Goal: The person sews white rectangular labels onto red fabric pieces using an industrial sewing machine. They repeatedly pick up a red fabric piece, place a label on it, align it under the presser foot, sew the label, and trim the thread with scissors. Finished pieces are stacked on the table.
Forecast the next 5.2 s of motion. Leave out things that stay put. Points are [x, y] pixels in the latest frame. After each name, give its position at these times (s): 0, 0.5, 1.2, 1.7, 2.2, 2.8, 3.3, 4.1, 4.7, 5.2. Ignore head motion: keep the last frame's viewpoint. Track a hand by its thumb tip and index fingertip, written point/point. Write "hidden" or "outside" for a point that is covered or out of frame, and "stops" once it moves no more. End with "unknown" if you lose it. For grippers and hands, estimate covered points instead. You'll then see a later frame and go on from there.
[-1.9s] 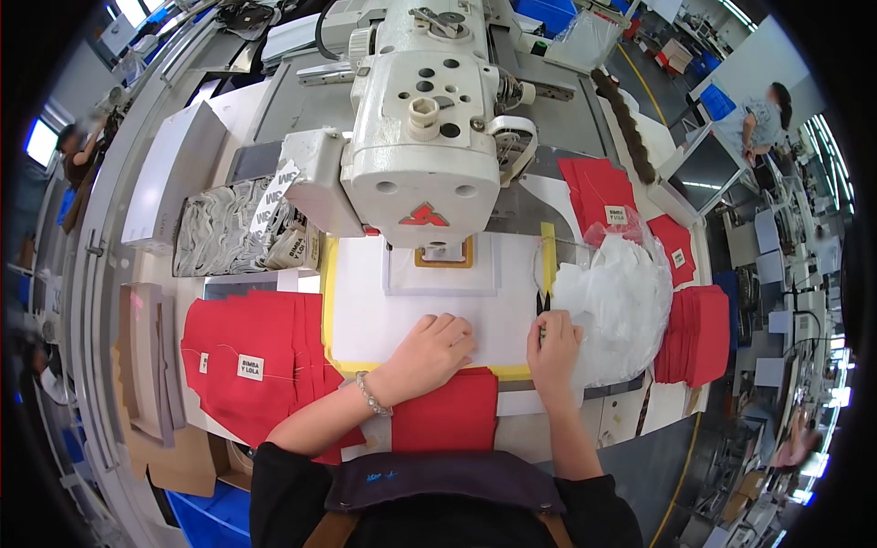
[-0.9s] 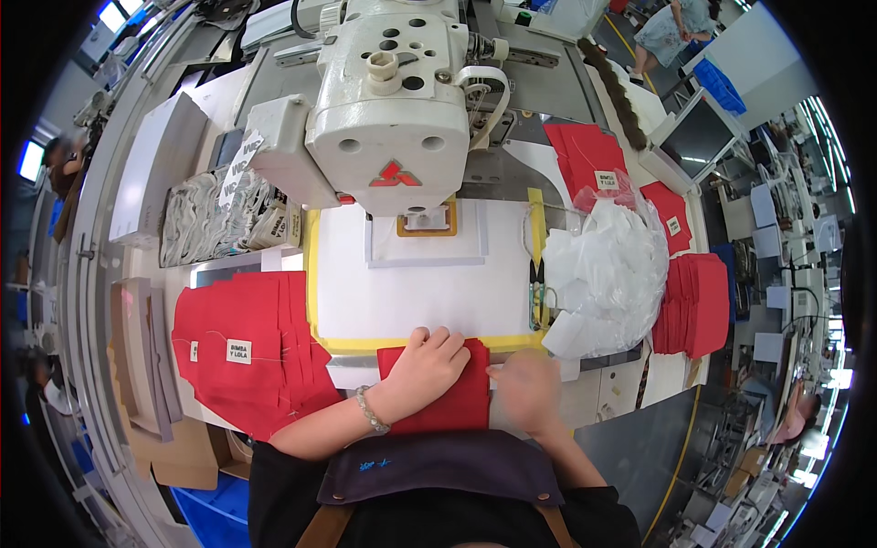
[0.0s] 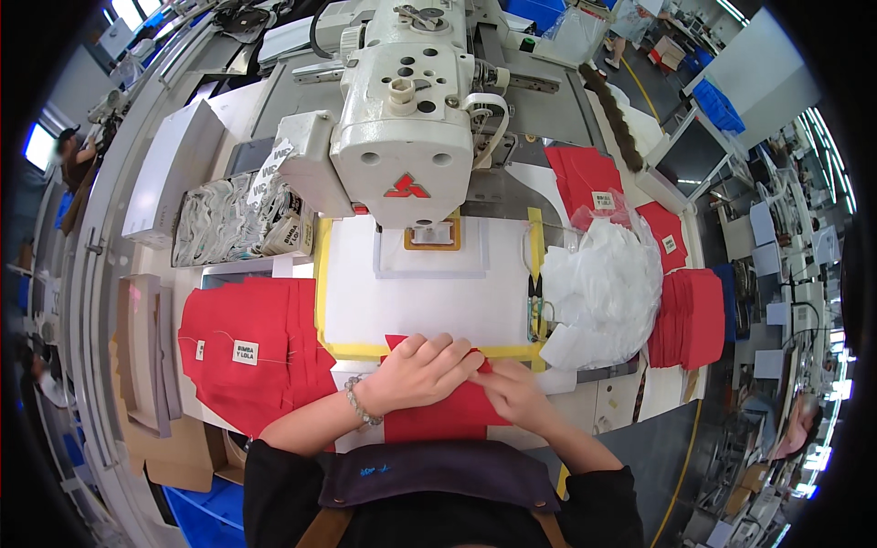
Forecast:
red fabric piece: [445, 390] [507, 282] [498, 262] [479, 259] [439, 246] [430, 242] stops
left hand: [467, 371]/[473, 353] [478, 338]/[497, 304] [439, 295]/[453, 283] [421, 292]/[434, 278] [401, 275]/[409, 257] [392, 279]/[385, 255] [392, 280]/[385, 268] [389, 282]/[383, 273] stops
right hand: [486, 382]/[469, 365] [527, 311]/[543, 268] [521, 288]/[536, 239] [503, 286]/[517, 235] [477, 282]/[465, 262] [470, 272]/[460, 255] [489, 279]/[477, 264] [496, 283]/[483, 272] [490, 289]/[481, 276] [489, 288]/[482, 279]

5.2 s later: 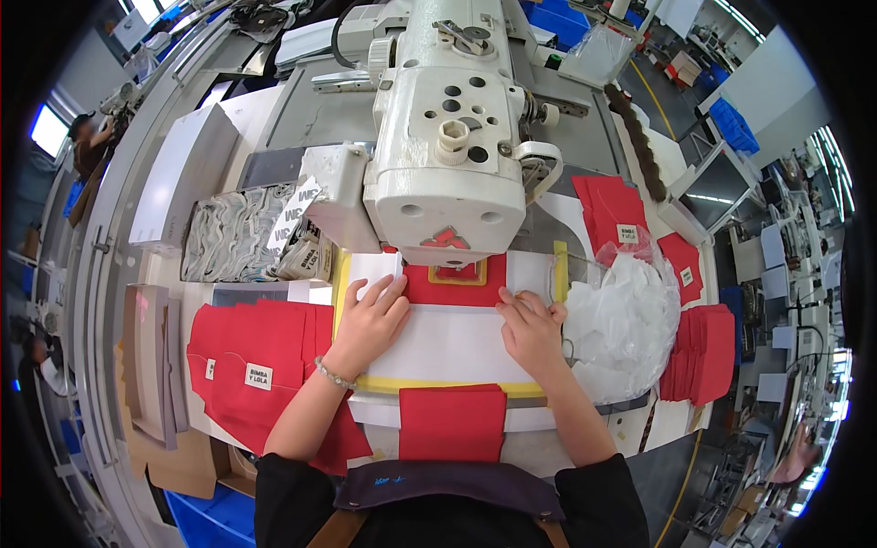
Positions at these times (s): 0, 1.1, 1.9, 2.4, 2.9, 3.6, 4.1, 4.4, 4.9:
white BIMBA Y LOLA label: hidden hidden hidden hidden hidden [449, 349] [455, 350] [452, 349] [462, 326]
left hand: [404, 309]/[400, 305] [399, 262]/[396, 264] [307, 255]/[307, 241] [308, 261]/[306, 246] [287, 245]/[286, 240] [431, 346]/[440, 325] [432, 351]/[448, 316] [430, 347]/[445, 317] [433, 347]/[436, 328]
right hand: [509, 320]/[504, 311] [507, 318]/[502, 306] [511, 316]/[504, 305] [511, 316]/[504, 304] [513, 317]/[503, 305] [460, 349]/[456, 334] [466, 353]/[461, 332] [460, 356]/[456, 337] [475, 326]/[478, 320]

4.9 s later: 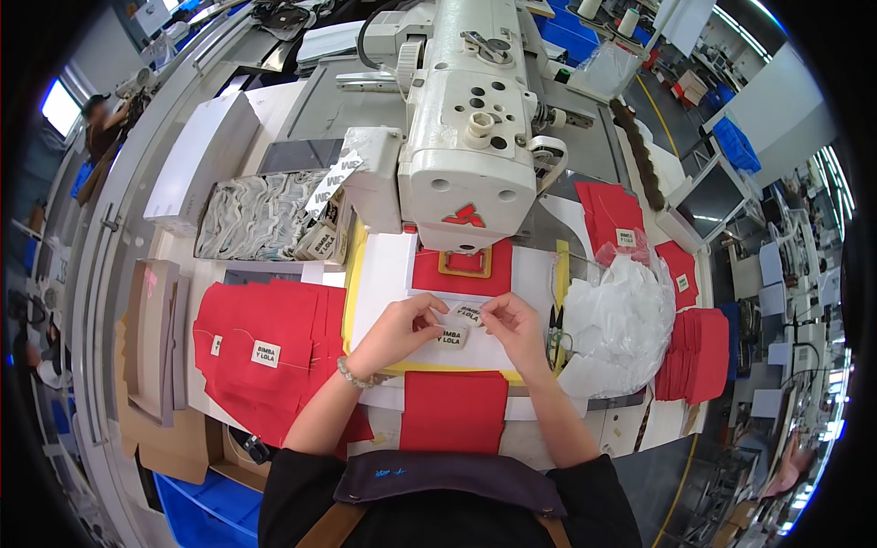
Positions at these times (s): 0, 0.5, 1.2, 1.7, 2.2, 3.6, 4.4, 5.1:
white BIMBA Y LOLA label: [469, 315] [465, 263] [467, 261] [469, 260] [467, 258] [461, 260] [459, 265] [455, 259]
left hand: [440, 334]/[444, 316] [449, 311]/[453, 281] [468, 316]/[462, 270] [468, 310]/[463, 262] [464, 310]/[464, 265] [448, 301]/[432, 256] [449, 301]/[430, 257] [448, 293]/[430, 251]
right hand: [482, 316]/[484, 310] [478, 257]/[479, 251] [476, 252]/[478, 248] [496, 273]/[489, 260] [489, 287]/[480, 270] [469, 291]/[458, 269] [484, 290]/[470, 268] [477, 287]/[466, 263]

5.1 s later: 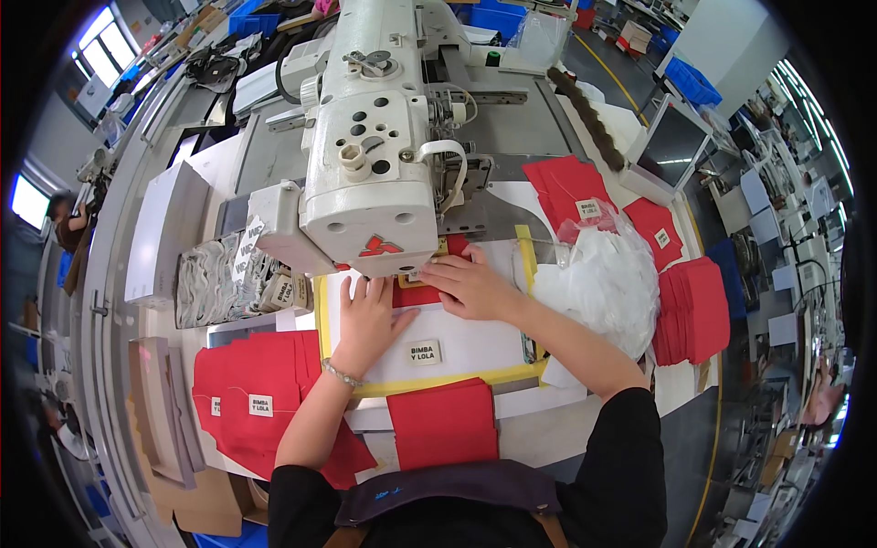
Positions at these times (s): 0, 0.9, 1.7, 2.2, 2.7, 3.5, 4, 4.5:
red fabric piece: [419, 284] [419, 284] [389, 292] [394, 293] [393, 294] [394, 294] [397, 294] [399, 279]
left hand: [415, 311]/[387, 274] [413, 303]/[390, 267] [395, 311]/[391, 285] [397, 304]/[404, 287] [389, 301]/[393, 289] [396, 298]/[406, 285] [388, 300]/[403, 286] [378, 285]/[379, 283]
right hand: [442, 297]/[426, 277] [451, 290]/[434, 276] [435, 300]/[424, 293] [439, 298]/[419, 283] [440, 301]/[416, 283] [436, 300]/[419, 286] [431, 303]/[418, 294] [436, 291]/[431, 287]

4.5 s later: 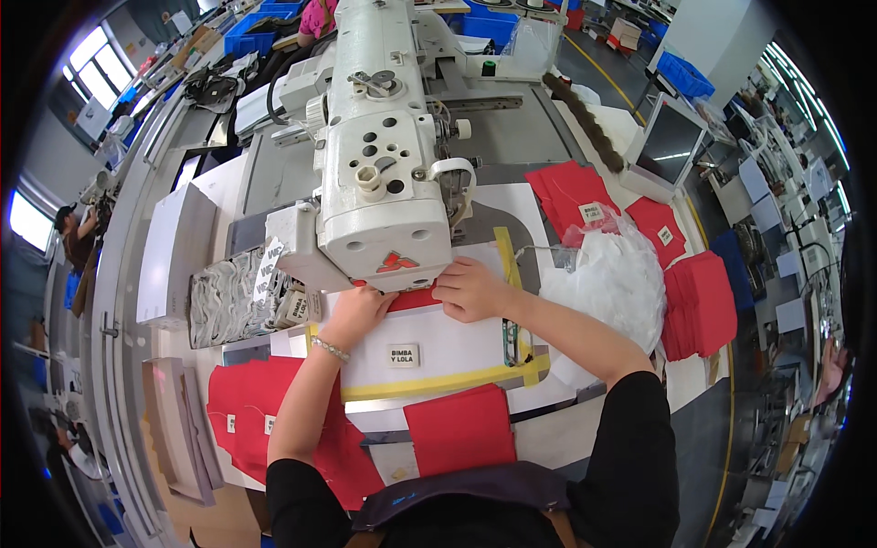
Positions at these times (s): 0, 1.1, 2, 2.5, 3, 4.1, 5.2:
red fabric piece: [412, 290] [436, 291] [428, 319] [414, 330] [370, 329] [359, 336] [314, 417]
white BIMBA Y LOLA label: hidden [435, 284] [430, 325] [419, 346] [373, 342] [363, 348] [306, 432]
green-handled thread snips: [510, 340] [510, 340] [526, 338] [534, 337] [526, 350] [414, 318] [506, 310]
stack of labeled red fabric pieces: [273, 419] [273, 419] [273, 419] [273, 419] [273, 419] [273, 419] [302, 437]
left hand: [390, 298]/[392, 296] [395, 318]/[397, 313] [396, 367]/[398, 361] [386, 388]/[392, 373] [344, 387]/[348, 373] [338, 399]/[339, 382] [248, 447]/[242, 433]
right hand: [447, 301]/[442, 297] [489, 307]/[481, 304] [488, 349]/[475, 345] [532, 339]/[550, 330] [533, 352]/[537, 349] [422, 323]/[415, 303] [508, 312]/[505, 288]

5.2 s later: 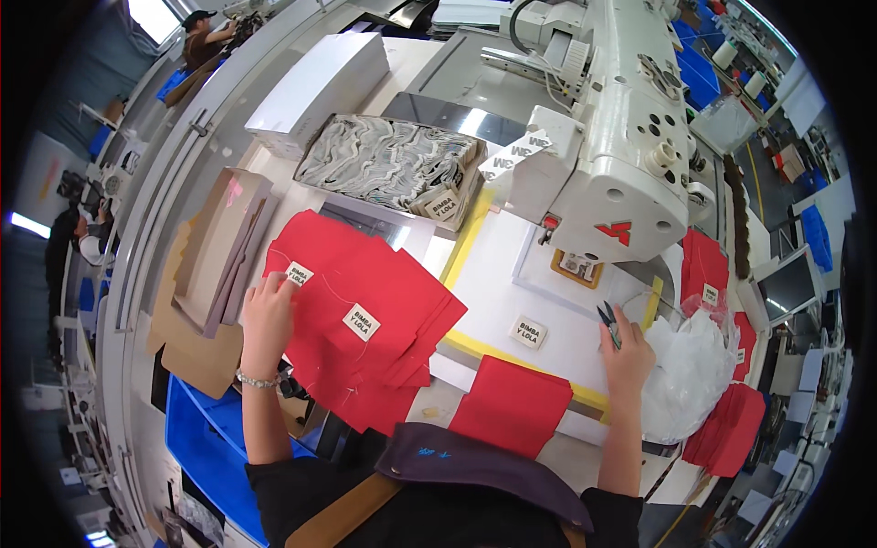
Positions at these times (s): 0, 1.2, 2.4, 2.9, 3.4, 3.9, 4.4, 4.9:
red fabric piece: [377, 312] [373, 323] [212, 463] hidden hidden hidden hidden hidden
white BIMBA Y LOLA label: [360, 322] [365, 345] [207, 481] hidden hidden hidden hidden hidden
green-handled thread snips: [611, 326] [627, 335] stops
stack of labeled red fabric pieces: [356, 325] [362, 347] [210, 465] [256, 481] [256, 481] hidden hidden hidden
left hand: [291, 304]/[293, 287] [316, 368]/[330, 335] [214, 477]/[216, 469] [229, 477]/[229, 492] [395, 306]/[405, 295] [536, 384]/[538, 379] [533, 385]/[534, 383] [533, 389]/[535, 385]
right hand: [606, 329]/[618, 308] [428, 388]/[380, 368] [546, 347]/[525, 311] [583, 341]/[573, 304] [578, 355]/[581, 339] [629, 370]/[634, 363] [634, 399]/[639, 389] [623, 390]/[623, 388]

